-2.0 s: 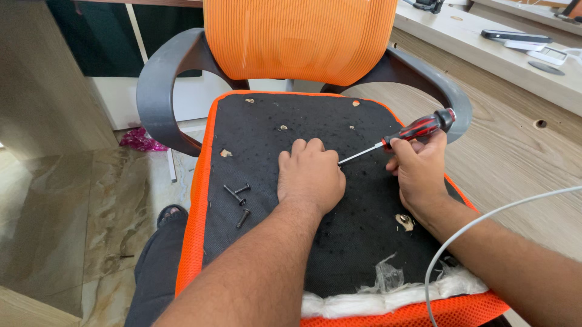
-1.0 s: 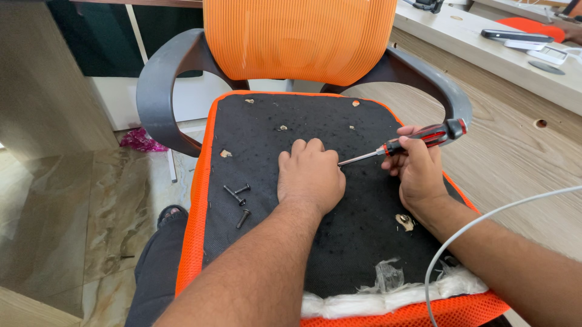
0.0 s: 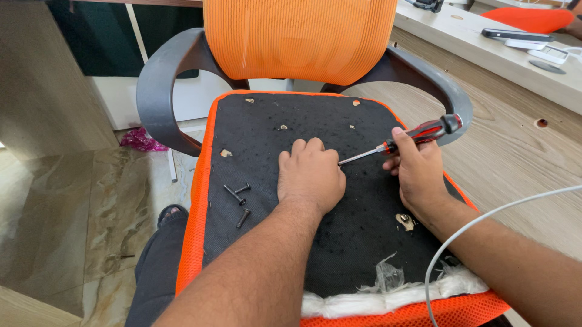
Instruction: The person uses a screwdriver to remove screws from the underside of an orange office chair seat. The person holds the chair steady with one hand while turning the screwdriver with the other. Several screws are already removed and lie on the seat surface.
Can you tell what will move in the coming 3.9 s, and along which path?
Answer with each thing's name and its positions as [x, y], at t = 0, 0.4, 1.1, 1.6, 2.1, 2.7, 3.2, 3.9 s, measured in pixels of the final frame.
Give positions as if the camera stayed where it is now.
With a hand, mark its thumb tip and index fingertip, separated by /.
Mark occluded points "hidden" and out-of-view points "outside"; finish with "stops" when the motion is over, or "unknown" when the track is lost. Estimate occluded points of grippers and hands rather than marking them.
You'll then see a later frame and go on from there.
right hand: [399, 130]/[397, 140] [398, 130]/[393, 143] [394, 131]/[392, 146] [398, 143]/[396, 133] [392, 132]/[392, 146] [396, 132]/[393, 143] [397, 136]/[393, 141] [399, 137]/[391, 136]

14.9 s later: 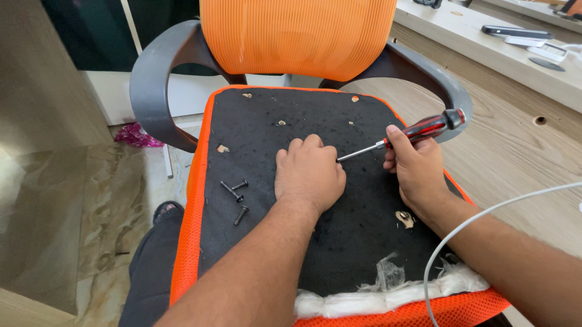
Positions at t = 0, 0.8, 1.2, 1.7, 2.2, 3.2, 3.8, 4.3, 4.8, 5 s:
left hand: [338, 168]/[329, 164] [344, 171]/[334, 164] [342, 174]/[333, 166] [341, 174]/[334, 160] [339, 176]/[333, 162] stops
right hand: [393, 129]/[390, 143] [401, 134]/[389, 134] [397, 127]/[390, 144] [403, 130]/[391, 122] [391, 124]/[388, 133] [394, 139]/[385, 138] [391, 135]/[388, 142] [385, 132]/[385, 140] [388, 134]/[387, 143] [392, 133]/[389, 136]

